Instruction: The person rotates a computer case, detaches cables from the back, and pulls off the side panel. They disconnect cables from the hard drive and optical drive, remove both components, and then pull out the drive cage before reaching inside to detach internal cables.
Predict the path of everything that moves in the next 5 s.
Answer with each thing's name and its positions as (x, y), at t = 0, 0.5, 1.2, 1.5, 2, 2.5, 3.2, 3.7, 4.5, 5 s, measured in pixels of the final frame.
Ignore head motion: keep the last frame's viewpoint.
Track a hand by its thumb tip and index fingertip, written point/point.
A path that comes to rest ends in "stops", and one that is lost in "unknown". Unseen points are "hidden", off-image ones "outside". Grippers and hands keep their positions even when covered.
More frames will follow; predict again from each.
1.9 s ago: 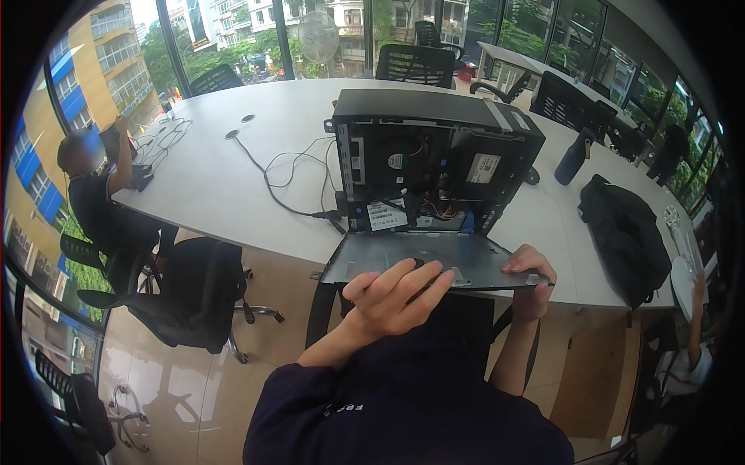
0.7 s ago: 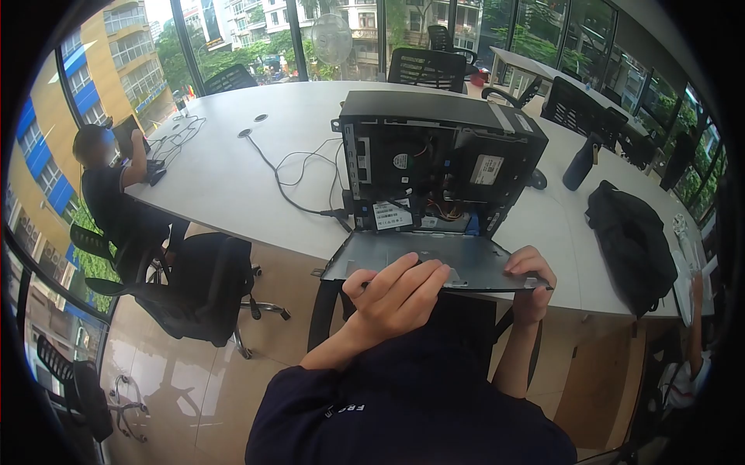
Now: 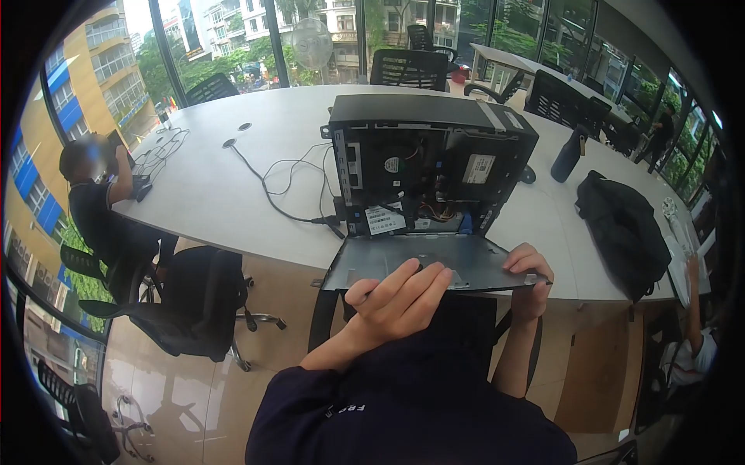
gray metal side panel: (430, 258) (426, 258) (431, 247) (429, 258) (429, 257) (428, 255) (428, 263) (438, 270) (550, 299) (555, 276)
left hand: (425, 287)/(443, 273) (410, 321)/(418, 319) (321, 240)/(352, 236) (320, 235)/(345, 254) (317, 239)/(337, 257) (315, 231)/(336, 249) (315, 241)/(335, 262) (319, 268)/(337, 282) (465, 305)/(478, 321) (512, 324)/(524, 298)
right hand: (542, 287)/(512, 271) (546, 276)/(517, 264) (550, 254)/(506, 242) (545, 276)/(505, 257) (544, 287)/(506, 262) (545, 287)/(506, 264) (542, 291)/(508, 268) (559, 315)/(526, 278) (633, 351)/(619, 315) (628, 323)/(618, 297)

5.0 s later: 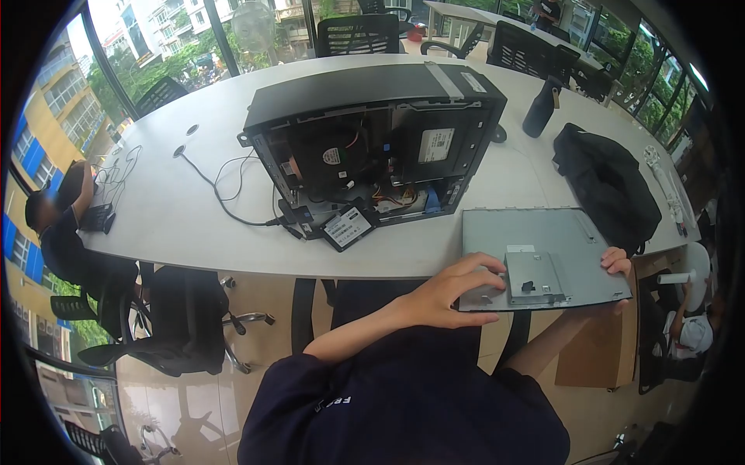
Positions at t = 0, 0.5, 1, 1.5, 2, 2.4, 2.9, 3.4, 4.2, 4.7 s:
gray metal side panel: (538, 258) (534, 244) (520, 223) (518, 222) (514, 217) (511, 214) (506, 221) stops
small SSD with white label: (347, 227) (347, 227) (347, 227) (347, 227) (347, 227) (347, 227) (347, 227) (349, 231) (390, 265) (395, 265)
multicolored drive cable bundle: (396, 199) (396, 199) (396, 199) (396, 199) (396, 199) (396, 199) (396, 199) (396, 199) (400, 217) (400, 219)
left hand: (492, 319)/(503, 289) (498, 303)/(502, 268) (493, 280)/(493, 249) (491, 276)/(490, 256) (489, 270)/(491, 247) (486, 265)/(487, 249) (431, 246)/(433, 241) (352, 233)/(342, 211) (384, 253)/(388, 231) (398, 236)/(403, 227)
right hand: (621, 306)/(609, 274) (616, 281)/(605, 249) (582, 247)/(582, 228) (575, 250)/(579, 237) (577, 241)/(575, 233) (571, 232)/(568, 230) (555, 226)/(551, 225) (388, 265)/(387, 240) (393, 243)/(400, 222) (403, 237)/(403, 228)

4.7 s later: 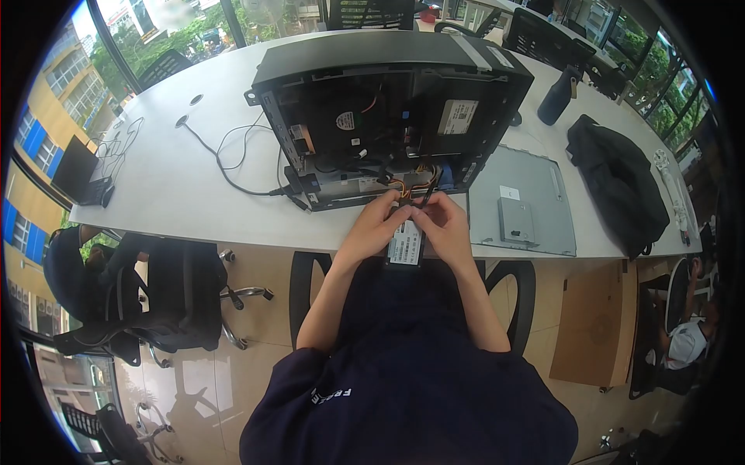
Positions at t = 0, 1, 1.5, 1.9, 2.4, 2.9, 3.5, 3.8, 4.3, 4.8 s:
small SSD with white label: (406, 241) (398, 244) (419, 247) (414, 248) (413, 251) (405, 253) (417, 236) (478, 219) (573, 226) (560, 222)
left hand: (410, 211)/(415, 202) (401, 215)/(400, 205) (419, 240)/(417, 201) (415, 217)/(401, 198) (413, 232)/(405, 206) (409, 232)/(405, 202) (412, 216)/(415, 198) (427, 216)/(431, 195) (442, 230)/(444, 218) (438, 238)/(441, 224)
right hand: (415, 212)/(416, 203) (426, 205)/(429, 203) (419, 210)/(419, 204) (422, 209)/(418, 209) (414, 211)/(411, 215) (417, 204)/(412, 210) (443, 224)/(439, 218) (488, 219)/(487, 216) (579, 222)/(577, 231) (569, 213)/(573, 211)

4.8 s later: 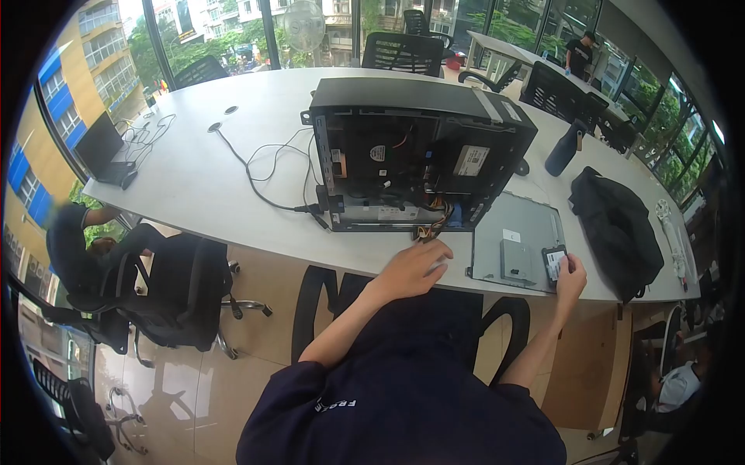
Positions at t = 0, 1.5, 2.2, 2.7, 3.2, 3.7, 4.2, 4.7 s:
black optical drive: (474, 160) (473, 162) (461, 166) (451, 206) (482, 225) (455, 237) (464, 242) (475, 243)
black SATA data cable: hidden hidden hidden hidden (407, 229) (386, 237) (388, 245) (397, 246)
left hand: (444, 267)/(448, 255) (442, 151)/(431, 141) (429, 150)/(422, 148) (410, 188)/(411, 179) (419, 259)/(423, 258) (417, 238)/(424, 247) (416, 243)/(424, 258) (432, 252)/(435, 259)
right hand: (565, 256)/(570, 255) (511, 150)/(526, 121) (495, 187)/(531, 149) (475, 219)/(501, 201) (515, 232)/(517, 218) (475, 245)/(481, 227) (482, 250)/(491, 231) (491, 253)/(500, 235)

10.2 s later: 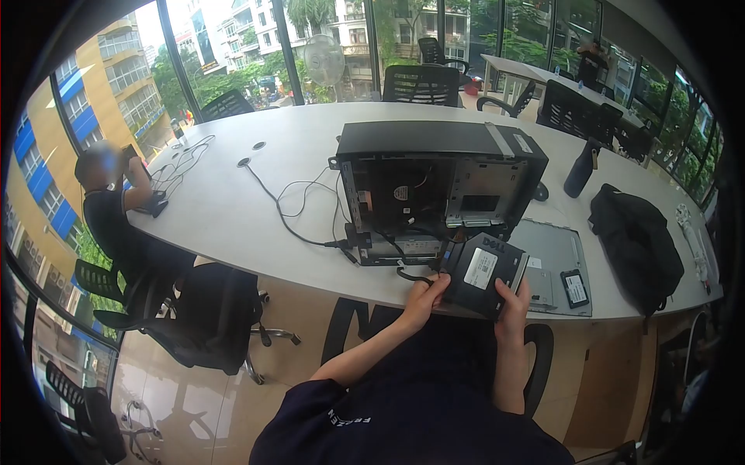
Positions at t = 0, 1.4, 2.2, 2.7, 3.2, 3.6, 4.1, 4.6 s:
black optical drive: (484, 272) (570, 261) (563, 257) stops
left hand: (443, 273)/(437, 293) (449, 282)/(445, 299) (452, 285)/(447, 300) (455, 287)/(450, 301) (460, 295)/(456, 300) stops
right hand: (499, 281)/(504, 263) (568, 275)/(588, 268) (586, 279)/(585, 272) (511, 259)/(512, 242) (457, 214)/(463, 209) (446, 218)/(460, 214) (444, 216)/(460, 215) (435, 219)/(451, 216)

